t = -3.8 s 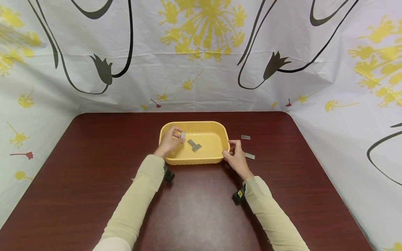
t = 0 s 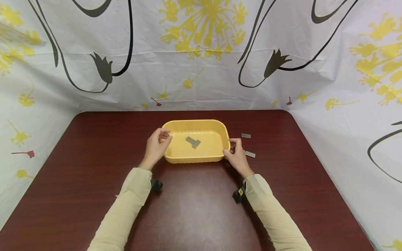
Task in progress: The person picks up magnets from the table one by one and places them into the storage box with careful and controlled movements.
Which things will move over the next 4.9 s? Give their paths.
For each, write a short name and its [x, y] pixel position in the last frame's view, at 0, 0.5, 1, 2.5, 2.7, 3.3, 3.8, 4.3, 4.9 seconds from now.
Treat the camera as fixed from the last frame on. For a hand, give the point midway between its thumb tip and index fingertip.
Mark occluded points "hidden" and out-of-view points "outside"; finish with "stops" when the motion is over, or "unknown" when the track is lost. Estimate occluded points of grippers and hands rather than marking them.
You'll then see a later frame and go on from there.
left hand: [174, 134] [168, 138] [167, 140] stops
right hand: [230, 145] [230, 145] [231, 145] [230, 144] [230, 143] [231, 146] [236, 152] [242, 160] [245, 166]

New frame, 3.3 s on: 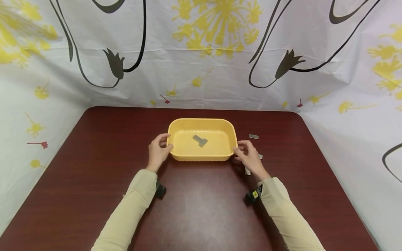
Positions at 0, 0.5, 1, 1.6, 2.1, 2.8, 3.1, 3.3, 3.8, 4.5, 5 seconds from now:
right hand: [239, 146] [243, 153] [249, 161] [252, 168] [250, 167] [250, 169] stops

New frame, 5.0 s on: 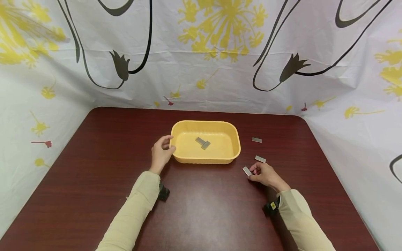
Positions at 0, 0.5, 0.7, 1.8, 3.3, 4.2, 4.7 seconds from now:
right hand: [254, 175] [253, 173] [252, 173] [253, 175] [252, 174] [252, 169] [251, 163]

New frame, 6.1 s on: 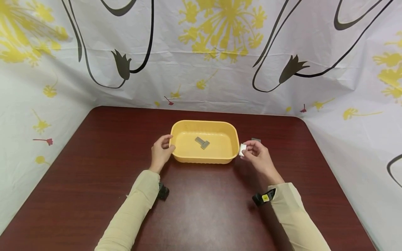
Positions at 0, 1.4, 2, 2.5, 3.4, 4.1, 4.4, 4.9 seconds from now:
small gray rectangular magnet: [242, 150] [223, 141] [219, 141] [218, 140] [217, 138] [216, 139] [216, 139] [207, 146]
right hand: [247, 149] [227, 139] [223, 139] [222, 139] stops

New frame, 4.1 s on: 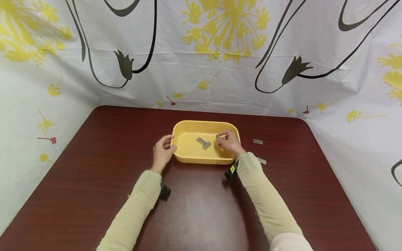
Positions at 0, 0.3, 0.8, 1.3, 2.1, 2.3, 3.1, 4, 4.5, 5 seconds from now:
small gray rectangular magnet: [217, 139] [217, 140] [209, 147] stops
right hand: [221, 138] [221, 139] [222, 138] [222, 136] [222, 133] [223, 133] [231, 138] [243, 143] [251, 149] [254, 153]

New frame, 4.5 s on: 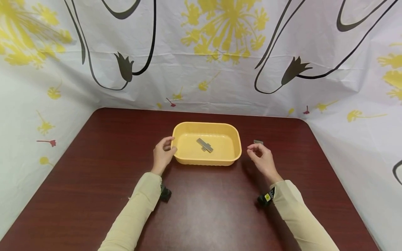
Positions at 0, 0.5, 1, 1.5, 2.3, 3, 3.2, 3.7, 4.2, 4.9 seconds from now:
right hand: [251, 149] [255, 154] [260, 154] [264, 158] [265, 160] stops

